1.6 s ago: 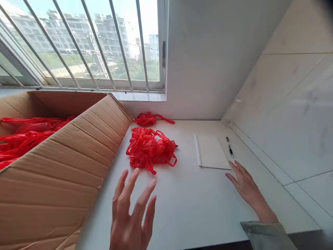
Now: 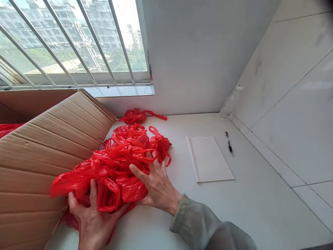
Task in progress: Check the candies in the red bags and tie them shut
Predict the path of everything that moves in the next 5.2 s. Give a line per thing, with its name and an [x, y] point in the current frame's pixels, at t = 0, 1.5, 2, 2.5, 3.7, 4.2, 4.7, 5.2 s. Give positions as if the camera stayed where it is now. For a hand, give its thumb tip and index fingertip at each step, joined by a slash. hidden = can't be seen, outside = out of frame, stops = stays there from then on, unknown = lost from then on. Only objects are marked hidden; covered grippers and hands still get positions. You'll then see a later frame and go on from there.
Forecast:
white notebook: [209, 159] [185, 211] [176, 215] [178, 206] [178, 206] [178, 206] [178, 206] [193, 203]
black and clear pen: [229, 144] [208, 168] [179, 170] [206, 167] [184, 186] [184, 184] [185, 168] [217, 160]
right hand: [137, 204]/[133, 166] [189, 165]/[196, 167] [163, 173]/[169, 176] [189, 157]/[192, 158] [166, 186]/[171, 192] [167, 185]/[171, 192] [173, 171]/[180, 177] [212, 164]/[224, 169]

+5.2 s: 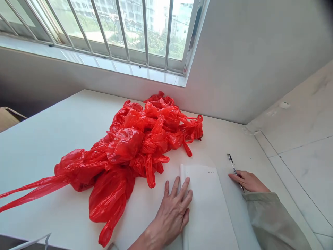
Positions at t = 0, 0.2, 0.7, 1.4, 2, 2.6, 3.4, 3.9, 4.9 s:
white notebook: [207, 207] [209, 203] [211, 199] [218, 186] stops
pile of red plastic bags: [138, 144] [138, 144] [138, 144] [139, 141] [143, 143] [152, 144] [160, 142] [157, 137] [153, 125]
left hand: [185, 207]/[192, 195] [187, 197]/[195, 186] [147, 242]/[170, 236] [132, 194]/[125, 178] [35, 189]/[35, 169] [109, 183]/[113, 164] [120, 179]/[118, 173] [125, 170]/[128, 159] [127, 161]/[132, 147]
right hand: [229, 173]/[241, 182] [228, 172]/[239, 183] [190, 207]/[192, 187] [197, 197]/[196, 181] [95, 192]/[80, 161] [142, 153]/[142, 154] [138, 178]/[128, 168] [153, 170]/[154, 158] [153, 164]/[151, 156]

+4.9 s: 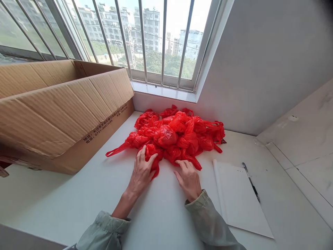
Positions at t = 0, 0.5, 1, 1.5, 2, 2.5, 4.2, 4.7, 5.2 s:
red plastic bag of candies: hidden [156, 206] [181, 226] [182, 231] [190, 241] outside [203, 241] [202, 224] [202, 231]
left hand: [153, 168]/[157, 155] [141, 200]/[149, 195] [162, 236]/[177, 216] [161, 213]/[162, 219] [172, 227]/[175, 228] outside/[162, 228] [171, 230]/[176, 242] [194, 230]/[194, 222] [173, 233]/[191, 214]
right hand: [177, 171]/[174, 163] [168, 201]/[166, 183] [198, 226]/[192, 199] [212, 221]/[203, 212] [208, 216]/[200, 213] [256, 236]/[256, 212] [240, 245]/[217, 228] outside [234, 245]/outside

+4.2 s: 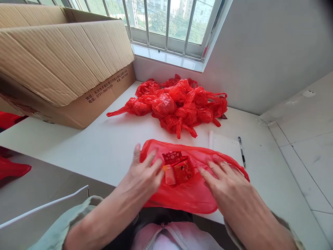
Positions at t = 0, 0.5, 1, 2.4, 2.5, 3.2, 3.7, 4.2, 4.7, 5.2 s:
red plastic bag of candies: [182, 177] [185, 172] [184, 174] [175, 174] [183, 155] [187, 154] [180, 158] [178, 156] [180, 156] [180, 159]
small red wrapped candy: hidden hidden hidden hidden hidden hidden hidden [231, 120] [209, 126] [209, 126]
dark red candy packet: [223, 117] [223, 117] [223, 117] [223, 117] [223, 117] [223, 117] [223, 117] [223, 117] [223, 117] [206, 127]
left hand: [157, 169]/[160, 177] [178, 175]/[178, 170] [160, 172]/[176, 162] [161, 178]/[165, 192] [167, 168]/[168, 181] [178, 162]/[186, 161] [175, 164]/[178, 168] [173, 168]/[179, 165] [156, 152]/[150, 140] [145, 163]/[158, 150]
right hand: [211, 181]/[195, 171] [202, 189]/[216, 193] [208, 184]/[206, 193] [206, 146]/[202, 147] [218, 130]/[212, 129] [200, 153]/[194, 149] [198, 156]/[190, 153] [227, 124]/[225, 121] [224, 112]/[224, 111] unknown

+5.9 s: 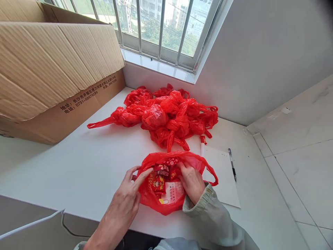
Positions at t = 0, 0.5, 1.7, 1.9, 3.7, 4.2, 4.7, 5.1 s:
red plastic bag of candies: [171, 182] [173, 182] [157, 195] [145, 225] [152, 246] [156, 219] [163, 220] [159, 226]
left hand: [131, 190]/[152, 170] [148, 186]/[152, 170] [73, 202]/[75, 196] unknown
right hand: [184, 176]/[177, 169] [215, 139]/[212, 138] [194, 199]/[208, 195] [236, 172]/[247, 182] [143, 200]/[146, 185] [181, 177]/[185, 176] [177, 178]/[163, 177] [163, 196]/[162, 193]

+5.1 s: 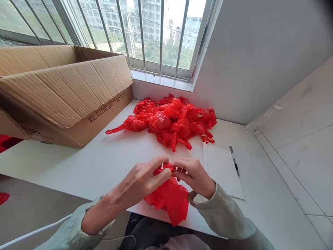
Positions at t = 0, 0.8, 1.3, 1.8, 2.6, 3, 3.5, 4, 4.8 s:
red plastic bag of candies: [168, 194] [166, 188] [168, 182] [169, 181] [176, 194] [173, 189] [171, 190] [162, 192] [148, 194]
left hand: [164, 170]/[166, 180] [146, 182]/[134, 201] [151, 162]/[149, 182] [153, 168]/[152, 187] [177, 173]/[171, 180] [171, 173]/[163, 177] [166, 184]/[166, 187] [159, 178]/[165, 179] [135, 172]/[138, 168]
right hand: [170, 173]/[169, 175] [199, 162]/[194, 167] [193, 152]/[193, 156] [188, 150]/[189, 155] [176, 168]/[172, 169] [186, 175]/[186, 186] [174, 170]/[166, 173] [167, 175]/[162, 177] [163, 186]/[154, 185]

